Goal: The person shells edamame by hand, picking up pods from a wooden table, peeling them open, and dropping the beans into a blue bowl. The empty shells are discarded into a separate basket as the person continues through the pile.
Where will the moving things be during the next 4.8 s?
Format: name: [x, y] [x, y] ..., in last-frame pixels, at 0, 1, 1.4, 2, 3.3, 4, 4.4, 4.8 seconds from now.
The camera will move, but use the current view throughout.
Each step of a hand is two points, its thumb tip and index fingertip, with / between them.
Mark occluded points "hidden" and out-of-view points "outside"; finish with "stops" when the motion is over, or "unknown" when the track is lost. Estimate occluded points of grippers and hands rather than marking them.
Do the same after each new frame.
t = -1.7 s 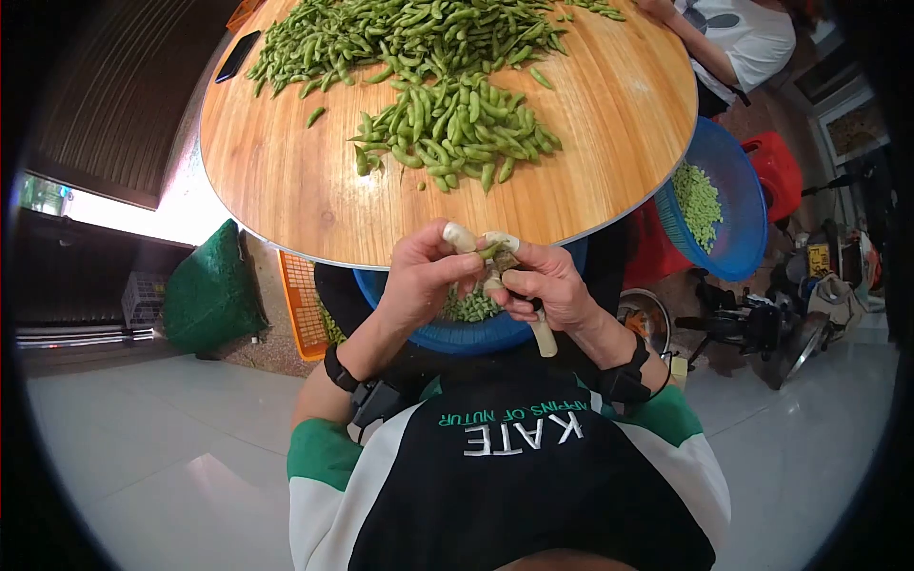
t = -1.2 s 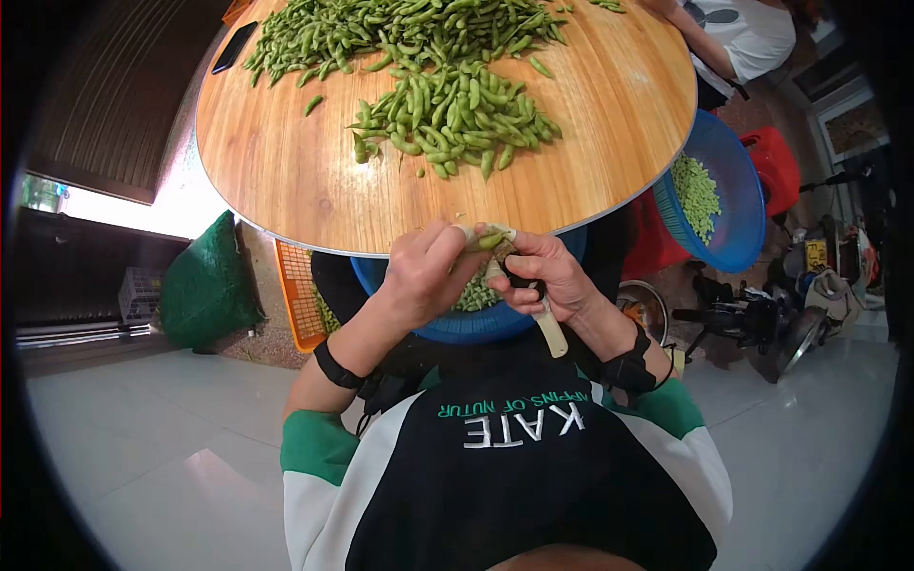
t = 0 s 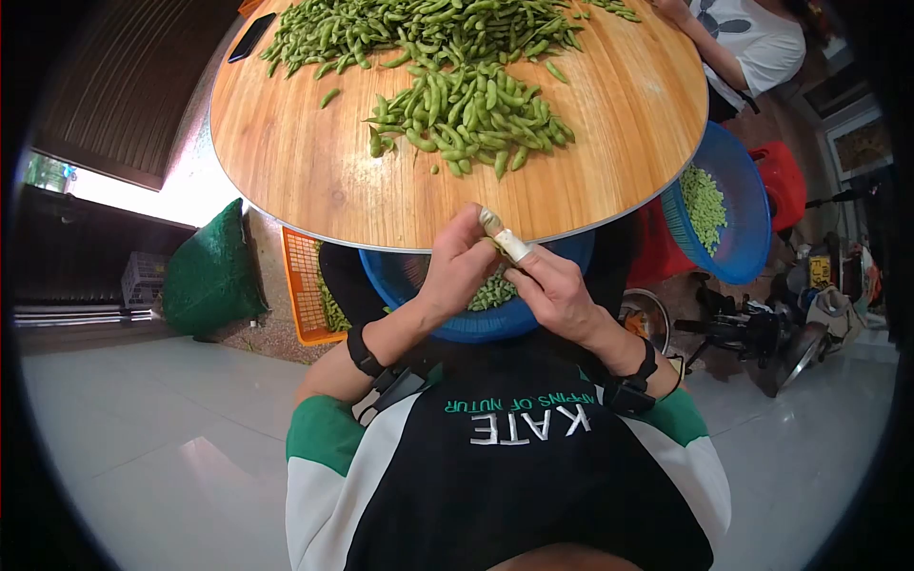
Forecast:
small cream-handled knife: [517, 263] [545, 269] [544, 267] [526, 288] [543, 299] [540, 274] [531, 268] [511, 284]
green edamame pod: hidden hidden [367, 142] [472, 208] [497, 227] [503, 233] [501, 263] [428, 300]
left hand: [499, 245]/[498, 235] [356, 160]/[352, 150] [354, 160]/[360, 148] [455, 220]/[450, 209] [477, 229]/[491, 226] [491, 242]/[487, 251] [491, 274]/[480, 274] [414, 303]/[415, 299]
right hand: [513, 276]/[505, 242] [523, 236]/[510, 205] [522, 233]/[507, 206] [502, 243]/[476, 217] [519, 253]/[490, 227] [505, 260]/[511, 227] [512, 259]/[511, 243] [503, 288]/[487, 272]

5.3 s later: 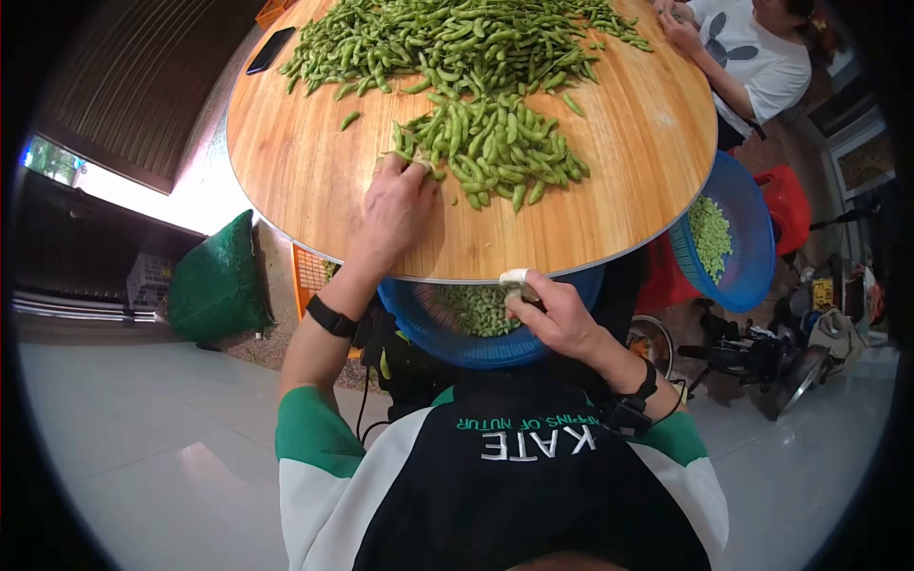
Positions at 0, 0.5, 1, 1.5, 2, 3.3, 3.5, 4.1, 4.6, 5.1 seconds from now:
small cream-handled knife: [530, 300] [545, 320] [550, 327] [555, 325] [559, 323] [553, 335] [559, 331] [551, 292] [520, 323] [551, 318]
green edamame pod: [431, 173] [506, 246] [511, 261] [517, 279] [517, 278] [506, 278] [511, 283] [519, 286] hidden hidden
green edamame pod: hidden [384, 168] [384, 168] [384, 168] [384, 168] [384, 168] [384, 168] [384, 168] [384, 168] [412, 188]
left hand: [428, 184]/[424, 171] [499, 256]/[498, 244] [507, 275]/[506, 255] [510, 279]/[515, 274] [514, 289]/[514, 272] [495, 282]/[501, 274] [502, 281]/[512, 277] [508, 290]/[512, 290] [360, 233]/[352, 233] [419, 202]/[414, 200]
right hand: [511, 312]/[505, 280] [525, 278]/[509, 241] [527, 290]/[509, 253] [524, 298]/[520, 265] [536, 285]/[529, 281] [530, 299]/[507, 269] [532, 306]/[513, 274] [527, 297]/[520, 280] [514, 335]/[496, 298] [526, 295]/[510, 266]

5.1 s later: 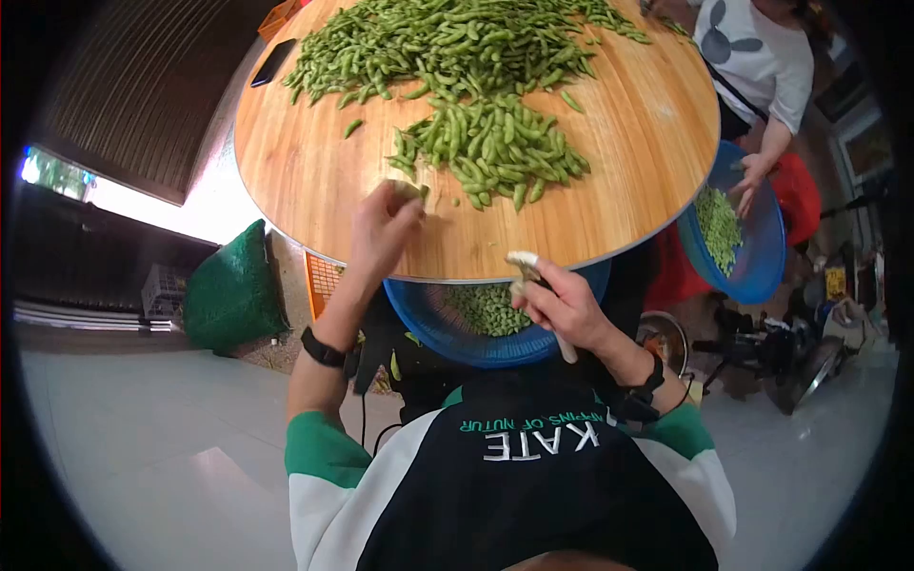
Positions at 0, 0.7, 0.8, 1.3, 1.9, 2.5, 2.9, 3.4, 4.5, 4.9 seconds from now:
small cream-handled knife: [553, 314] [547, 328] [545, 327] [556, 336] [558, 319] [532, 289] [520, 317] [552, 305] [556, 335] [562, 325]
green edamame pod: [413, 191] [507, 255] [509, 258] [518, 261] [520, 256] [511, 282] hidden hidden hidden hidden
green edamame pod: [353, 127] [353, 127] [353, 127] [353, 127] [353, 127] [353, 127] [353, 127] [352, 126] [517, 267] [520, 278]
left hand: [420, 204]/[416, 202] [499, 273]/[497, 261] [500, 273]/[499, 261] [502, 268]/[507, 256] [504, 261]/[509, 264] [503, 295]/[495, 295] [346, 310]/[348, 296] [351, 128]/[347, 122] [501, 282]/[503, 281] [508, 279]/[521, 278]
right hand: [527, 292]/[510, 264] [525, 287]/[504, 254] [524, 286]/[505, 254] [545, 276]/[513, 259] [532, 279]/[521, 260] [520, 290]/[525, 270] [508, 323]/[518, 308] [529, 285]/[517, 260] [537, 290]/[512, 267] [542, 300]/[521, 273]

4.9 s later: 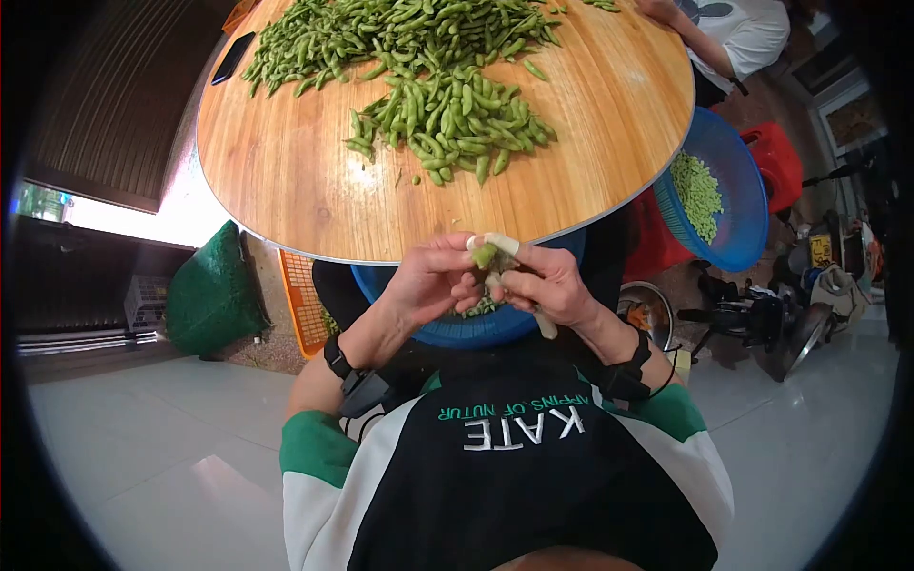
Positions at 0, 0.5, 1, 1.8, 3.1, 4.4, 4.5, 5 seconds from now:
small cream-handled knife: [533, 301] [522, 318] [518, 265] [499, 275] [526, 308] [526, 269] [527, 268] [511, 278]
green edamame pod: [484, 254] [486, 230] [484, 252] hidden hidden hidden hidden hidden
green edamame pod: hidden hidden hidden [355, 149] [479, 233] [486, 249] [485, 252] [477, 271]
left hand: [472, 256]/[486, 254] [473, 242]/[477, 233] [475, 264]/[465, 264] [334, 164]/[338, 151] [468, 251]/[467, 232] [473, 257]/[479, 256] [474, 259]/[476, 263] [474, 278]/[466, 285]
right hand: [510, 276]/[485, 249] [506, 258]/[481, 244] [495, 263]/[500, 233] [485, 283]/[481, 261] [499, 264]/[475, 229] [498, 272]/[493, 235] [501, 262]/[504, 229] [493, 275]/[496, 251]

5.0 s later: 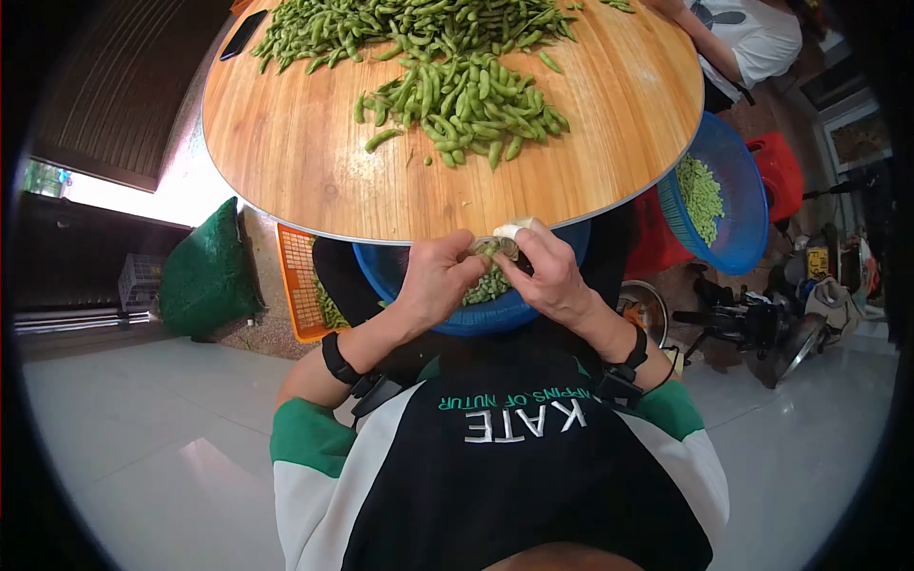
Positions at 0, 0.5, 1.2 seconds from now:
green edamame pod: [488, 253] [489, 282] [437, 276]
left hand: [483, 261]/[474, 267] [482, 287]/[474, 279] [428, 284]/[430, 264]
right hand: [502, 259]/[508, 234] [502, 278]/[501, 259] [490, 272]/[491, 257]

